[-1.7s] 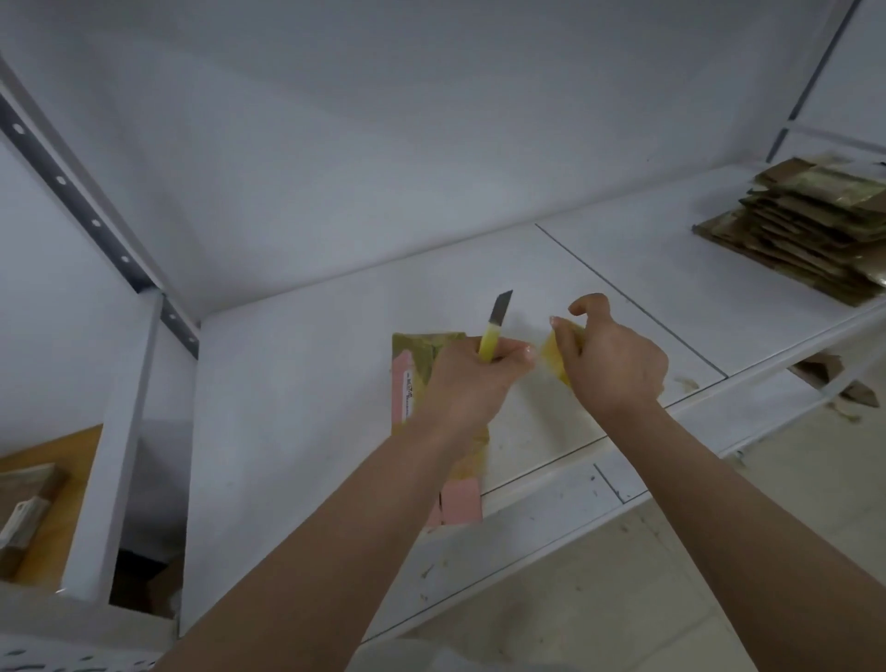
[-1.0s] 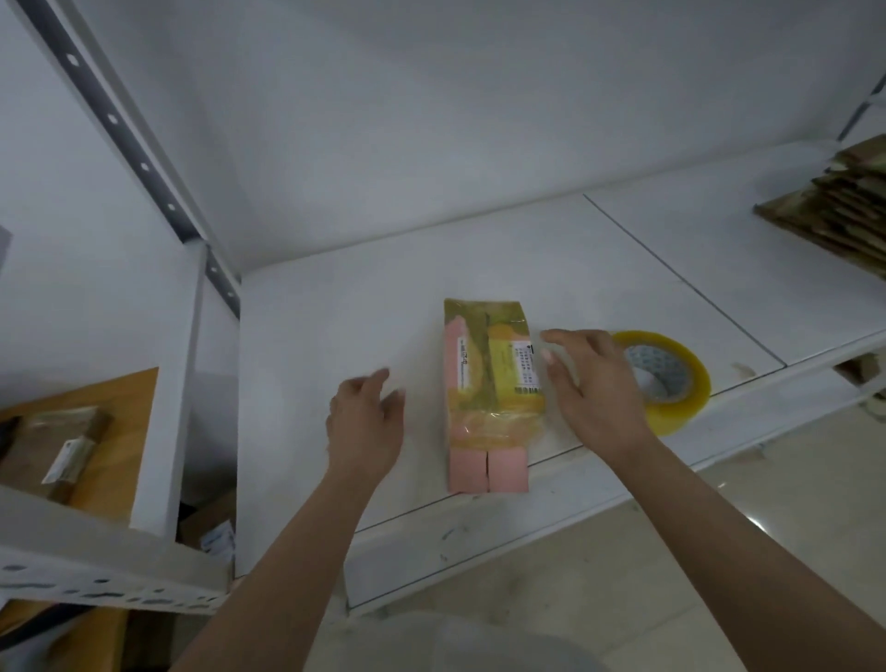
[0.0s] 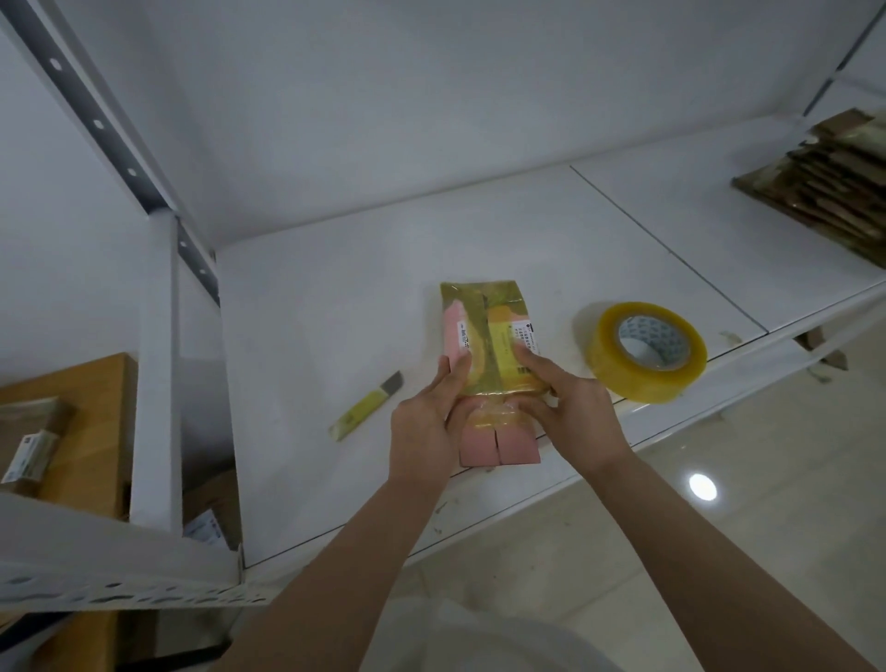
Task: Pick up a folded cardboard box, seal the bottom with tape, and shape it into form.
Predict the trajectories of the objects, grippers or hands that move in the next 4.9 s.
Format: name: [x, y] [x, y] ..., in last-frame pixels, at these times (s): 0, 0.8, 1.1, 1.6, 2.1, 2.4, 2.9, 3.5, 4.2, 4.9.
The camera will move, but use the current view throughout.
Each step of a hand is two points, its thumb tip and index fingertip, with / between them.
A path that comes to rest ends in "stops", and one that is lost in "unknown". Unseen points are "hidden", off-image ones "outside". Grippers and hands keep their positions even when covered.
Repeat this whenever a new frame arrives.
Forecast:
pink and yellow cardboard box: [491, 369] [516, 367] [519, 373] [505, 353] [512, 345] [546, 349] [546, 353] [511, 367] [508, 325] [528, 309]
left hand: [478, 392]/[457, 347] [480, 318]/[490, 275] [499, 319]/[506, 306] [496, 304]/[469, 282] [489, 278]/[472, 266] [525, 280]/[506, 264] [517, 291]/[530, 284] [515, 383]/[493, 351] [572, 356]/[479, 275] [502, 343]/[519, 218]
right hand: [507, 400]/[516, 339] [548, 365]/[547, 312] [540, 362]/[536, 330] [557, 323]/[571, 322] [662, 279]/[597, 306] [633, 282]/[594, 248] [631, 295]/[593, 283] [569, 365]/[557, 342] [598, 325]/[549, 334] [537, 377]/[591, 245]

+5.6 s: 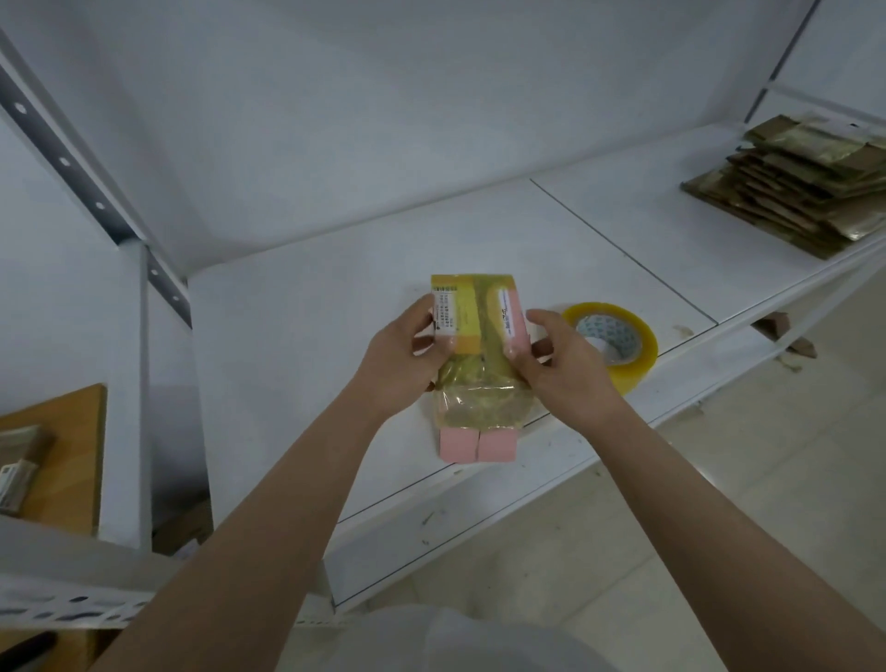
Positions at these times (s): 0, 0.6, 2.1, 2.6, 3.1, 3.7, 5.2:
pink and yellow cardboard box: [479, 360] [479, 365] [476, 382] [481, 379] [487, 385] [486, 402] [542, 303]
left hand: [454, 335]/[456, 299] [468, 396]/[443, 350] [452, 329]/[447, 312] [414, 298]/[433, 300] [431, 305]/[440, 299] [435, 319]/[452, 325] [457, 303]/[456, 348]
right hand: [507, 340]/[517, 311] [494, 407]/[506, 337] [494, 359]/[495, 311] [562, 293]/[521, 271] [549, 299]/[522, 281] [543, 312]/[512, 307] [573, 299]/[587, 332]

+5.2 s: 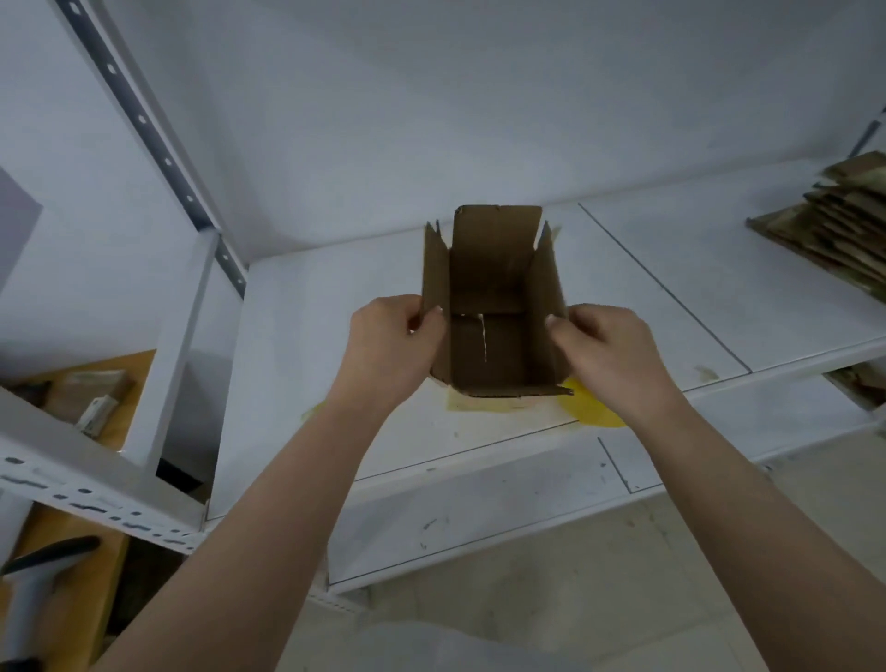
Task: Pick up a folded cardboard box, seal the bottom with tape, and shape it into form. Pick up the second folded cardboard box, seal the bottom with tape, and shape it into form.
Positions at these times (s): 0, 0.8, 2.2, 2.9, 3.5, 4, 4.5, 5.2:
pink and yellow cardboard box: [491, 312] [367, 275] [323, 257] [315, 262] stops
brown cardboard box with white label: [861, 173] [861, 173] [861, 173] [861, 173] [861, 173] [861, 173] outside [863, 203]
left hand: [429, 305]/[419, 345] [297, 294]/[293, 311] [275, 216]/[263, 211] [751, 289]/[742, 269] outside outside outside outside/[845, 191]
right hand: [545, 316]/[553, 350] [392, 239]/[400, 268] [389, 222]/[402, 214] [835, 299]/[852, 293] outside outside outside outside

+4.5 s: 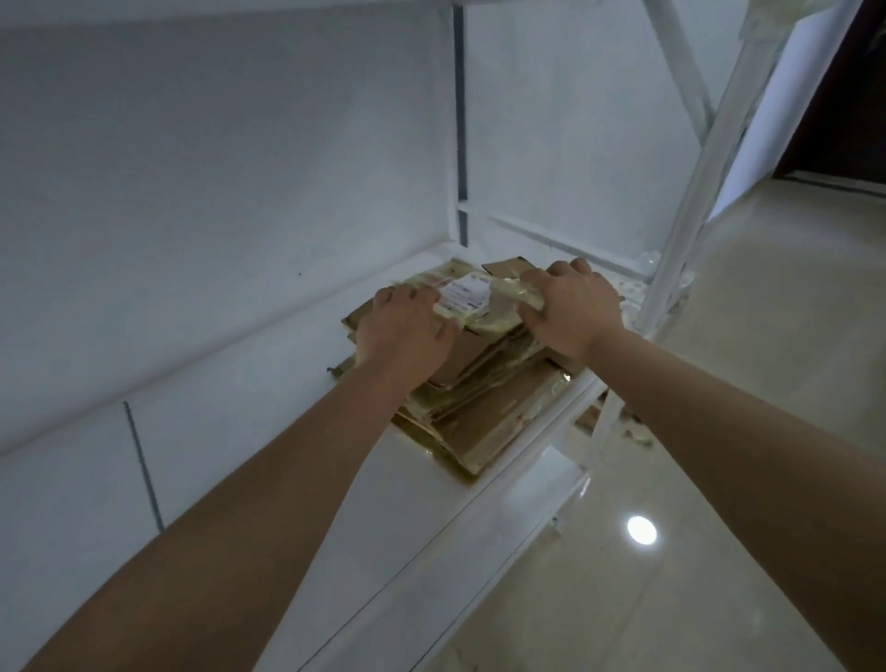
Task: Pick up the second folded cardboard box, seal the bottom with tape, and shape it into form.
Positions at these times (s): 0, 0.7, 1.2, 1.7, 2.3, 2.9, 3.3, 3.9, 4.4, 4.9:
brown cardboard box with white label: [464, 305] [441, 314] [429, 284] [439, 255] [436, 361] [192, 547] outside outside outside outside
left hand: [451, 315]/[432, 292] [436, 335]/[368, 342] [420, 298]/[376, 291] [393, 344]/[363, 332] [307, 347]/[311, 351] outside outside outside outside outside
right hand: [520, 302]/[526, 277] [482, 273]/[499, 281] [476, 223]/[485, 242] [480, 201]/[511, 198] [498, 345]/[524, 371] [234, 536]/[251, 542] outside outside outside outside

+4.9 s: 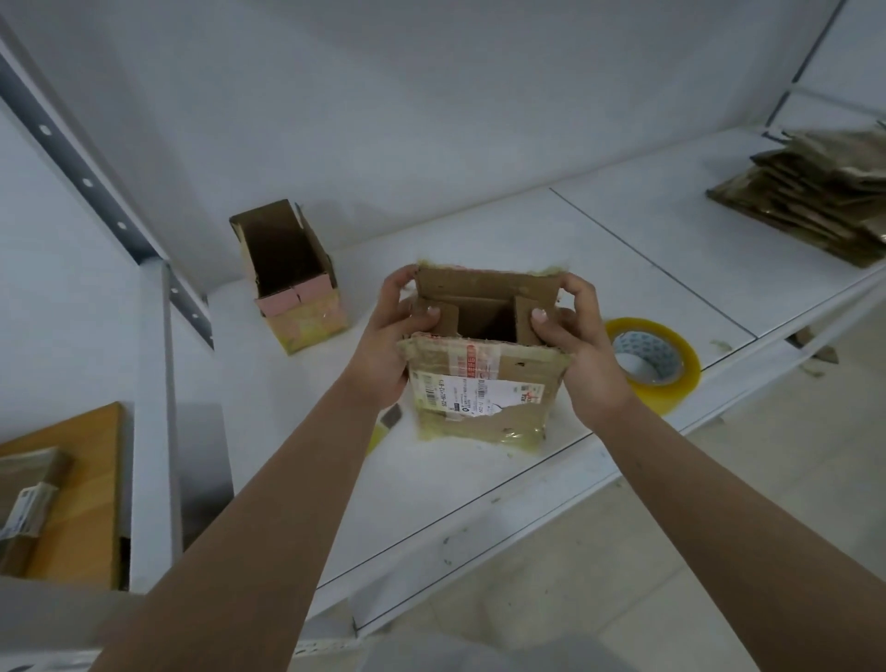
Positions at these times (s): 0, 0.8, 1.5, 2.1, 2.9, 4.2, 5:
roll of yellowish packing tape: [648, 363] [648, 363] [642, 367] [638, 291] [573, 290] [583, 276] [551, 290]
brown cardboard box with white label: [485, 360] [488, 367] [502, 366] [500, 366] [497, 347] [503, 341] [522, 352]
left hand: [436, 319]/[435, 282] [445, 319]/[438, 311] [505, 323]/[499, 279] [536, 320]/[502, 262] [473, 239]/[501, 241] [429, 245]/[457, 279] [419, 286]/[423, 332]
right hand: [537, 316]/[543, 283] [552, 301]/[542, 313] [590, 389]/[599, 327] [605, 256]/[608, 216] [495, 277]/[493, 226] [543, 201]/[530, 228] [461, 236]/[498, 244]

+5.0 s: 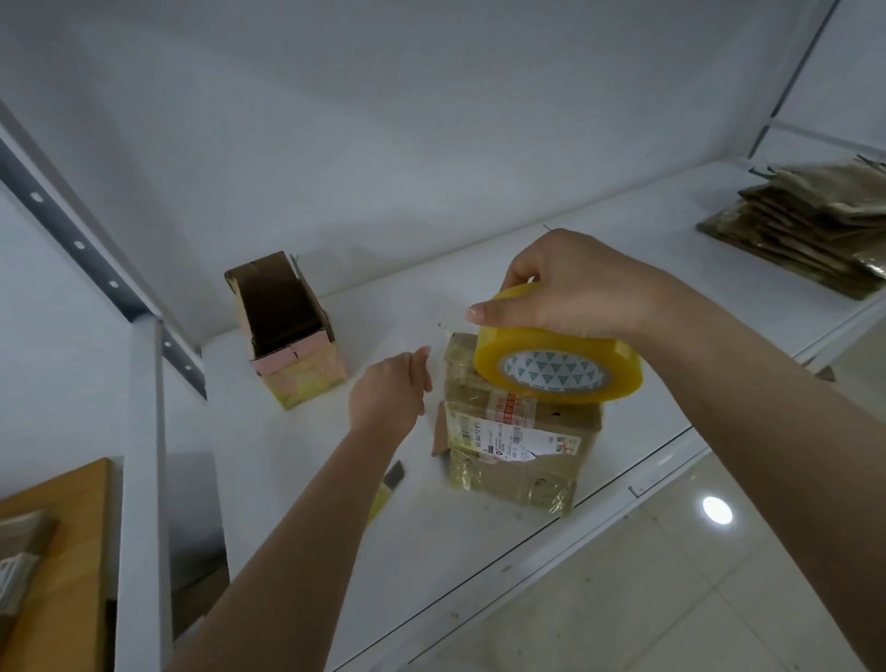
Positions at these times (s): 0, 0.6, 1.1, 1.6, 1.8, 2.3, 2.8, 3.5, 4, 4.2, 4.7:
yellow utility knife: [383, 492] [383, 492] [383, 492] [383, 492] [383, 492] [383, 492] [383, 492] [393, 487] [381, 450] [545, 370] [577, 362]
roll of yellowish packing tape: [556, 355] [590, 362] [593, 366] [727, 443] [709, 462] [650, 464] [649, 464] [631, 463] [636, 467] [636, 467] [687, 475]
brown cardboard box with white label: [516, 430] [516, 430] [554, 450] [540, 444] [540, 443] [544, 453] [510, 430] [501, 413] [501, 413] [511, 421] [499, 415]
left hand: [419, 341]/[423, 388] [451, 362]/[457, 387] [541, 443]/[532, 342] [514, 446]/[509, 343] [511, 448]/[507, 346] [566, 461]/[546, 334] [541, 451]/[568, 387] [381, 482]/[369, 465] [361, 450]/[364, 452] [519, 357]/[523, 379] [557, 350]/[557, 385]
right hand: [463, 306]/[500, 308] [502, 310]/[528, 318] [567, 303]/[567, 341] [625, 372]/[687, 401] [624, 388]/[669, 421] [593, 392]/[622, 421] [589, 399]/[624, 421] [567, 410]/[605, 412] [572, 412]/[614, 422] [573, 407]/[609, 418] [609, 413]/[630, 415]

